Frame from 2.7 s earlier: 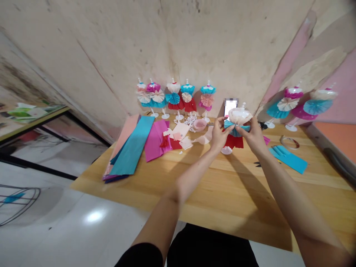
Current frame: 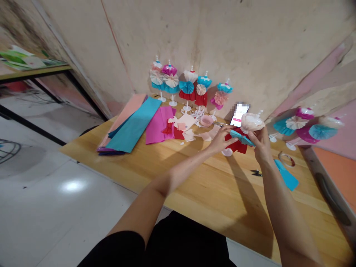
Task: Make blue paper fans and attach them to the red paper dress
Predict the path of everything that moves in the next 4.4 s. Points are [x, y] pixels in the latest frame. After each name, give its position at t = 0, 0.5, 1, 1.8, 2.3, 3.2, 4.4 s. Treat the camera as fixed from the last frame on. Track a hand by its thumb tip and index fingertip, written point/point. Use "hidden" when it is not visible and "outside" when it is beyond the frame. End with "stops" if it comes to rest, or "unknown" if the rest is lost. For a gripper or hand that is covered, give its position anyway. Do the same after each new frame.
mini mannequin in red and cream paper dress: [244, 136] [245, 137] [243, 135] [242, 138] [231, 138] [245, 143] [233, 115]
blue pleated paper fan: [241, 137] [243, 134] [244, 132] [243, 133] [235, 133] [247, 135] [236, 108]
left hand: [238, 139]/[239, 135] [241, 136]/[242, 132] [246, 133]/[243, 119] [249, 131]/[248, 129] [234, 130]/[233, 124] [249, 131]/[248, 131] [232, 102]/[229, 103]
right hand: [251, 133]/[254, 122] [246, 133]/[254, 122] [245, 133]/[255, 121] [245, 131]/[265, 116] [237, 141]/[249, 127] [247, 162]/[244, 161] [217, 190]/[221, 197]

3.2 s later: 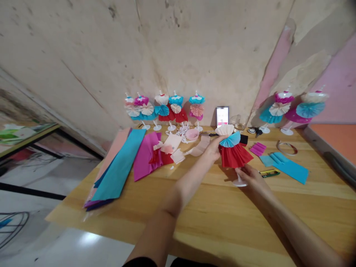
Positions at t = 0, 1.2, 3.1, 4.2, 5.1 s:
mini mannequin in red and cream paper dress: [231, 148] [203, 128] [201, 126] hidden [163, 103]
blue pleated paper fan: [231, 139] [203, 121] [204, 121] hidden [162, 91]
left hand: [230, 135]/[231, 134] [196, 116]/[196, 117] [195, 117]/[193, 118] unknown
right hand: [238, 170]/[237, 168] [214, 215]/[221, 223] [204, 212]/[207, 183] [186, 213]/[175, 197] [189, 196]/[181, 179]

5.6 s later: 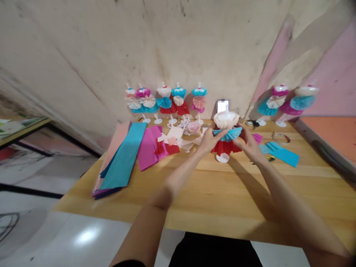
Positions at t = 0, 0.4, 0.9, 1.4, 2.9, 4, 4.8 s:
mini mannequin in red and cream paper dress: [225, 137] [238, 133] [236, 133] [238, 136] stops
blue pleated paper fan: [229, 134] [240, 132] [241, 132] [236, 136] [239, 135] stops
left hand: [228, 130]/[225, 122] [239, 129]/[238, 125] [241, 127]/[237, 122] [241, 130]/[239, 123] [242, 131]/[237, 120] [241, 134]/[235, 116] [243, 133]/[237, 116]
right hand: [237, 138]/[237, 125] [240, 138]/[240, 131] [239, 139]/[237, 133] [246, 130]/[246, 122] [249, 130]/[247, 130] [243, 135]/[256, 116] [244, 134]/[246, 121]

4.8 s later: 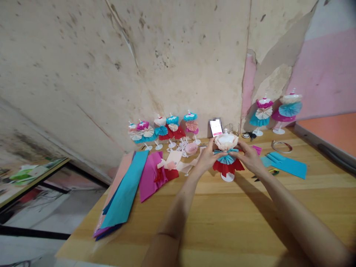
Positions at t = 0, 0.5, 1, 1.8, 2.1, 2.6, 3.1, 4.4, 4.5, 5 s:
left hand: [229, 153]/[221, 137] [232, 157]/[222, 138] [221, 151]/[218, 150] [231, 154]/[227, 148] [233, 156]/[224, 146] [224, 150]/[223, 149] [231, 154]/[226, 150] [222, 147]/[224, 147] [222, 147]/[223, 144] [223, 148]/[211, 128]
right hand: [231, 153]/[230, 140] [229, 154]/[233, 136] [231, 152]/[234, 135] [228, 153]/[231, 137] [227, 153]/[232, 137] [229, 152]/[232, 137] [228, 153]/[231, 139] [226, 154]/[229, 139] [226, 154]/[229, 139] [223, 160]/[225, 138]

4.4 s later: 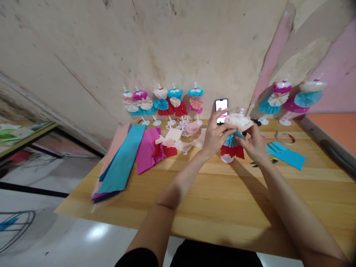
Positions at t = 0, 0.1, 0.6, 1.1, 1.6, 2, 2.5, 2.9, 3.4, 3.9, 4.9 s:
mini mannequin in red and cream paper dress: [234, 138] [234, 138] [230, 139] [234, 140] [243, 138] [243, 139] [242, 138] [240, 137] [241, 137] [240, 137] [231, 142]
left hand: [234, 129]/[235, 129] [234, 129]/[236, 126] [234, 130]/[226, 105] [234, 131]/[229, 107] [233, 130]/[223, 106] [233, 130]/[223, 106] [234, 130]/[226, 105] [234, 130]/[227, 106] [235, 131]/[228, 106] [238, 133]/[229, 106] [231, 138]/[231, 130]
right hand: [235, 137]/[242, 122] [235, 137]/[242, 121] [232, 143]/[238, 120] [232, 139]/[238, 120] [242, 135]/[242, 136] [243, 137]/[245, 135] [247, 133]/[245, 135] [252, 128]/[250, 130] [233, 143]/[243, 118] [235, 137]/[241, 121] [235, 137]/[236, 124]

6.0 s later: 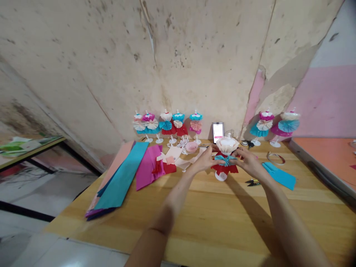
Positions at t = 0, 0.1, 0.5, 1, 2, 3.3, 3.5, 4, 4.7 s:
blue pleated paper fan: [225, 159] [226, 160] [227, 174] [233, 130] [229, 136] [232, 136] [234, 136] [235, 140] [231, 138]
left hand: [225, 162]/[220, 149] [223, 163]/[217, 149] [233, 174]/[234, 168] [227, 133]/[221, 124] [227, 141]/[221, 133] [232, 142]/[232, 131] [233, 142]/[234, 131] [234, 144]/[238, 136] [232, 148]/[229, 130]
right hand: [231, 159]/[234, 159] [233, 161]/[235, 161] [232, 170]/[231, 169] [239, 141]/[240, 136] [237, 145]/[238, 132] [246, 138]/[240, 135] [245, 142]/[242, 136] [244, 146]/[242, 144] [241, 142]/[241, 141]

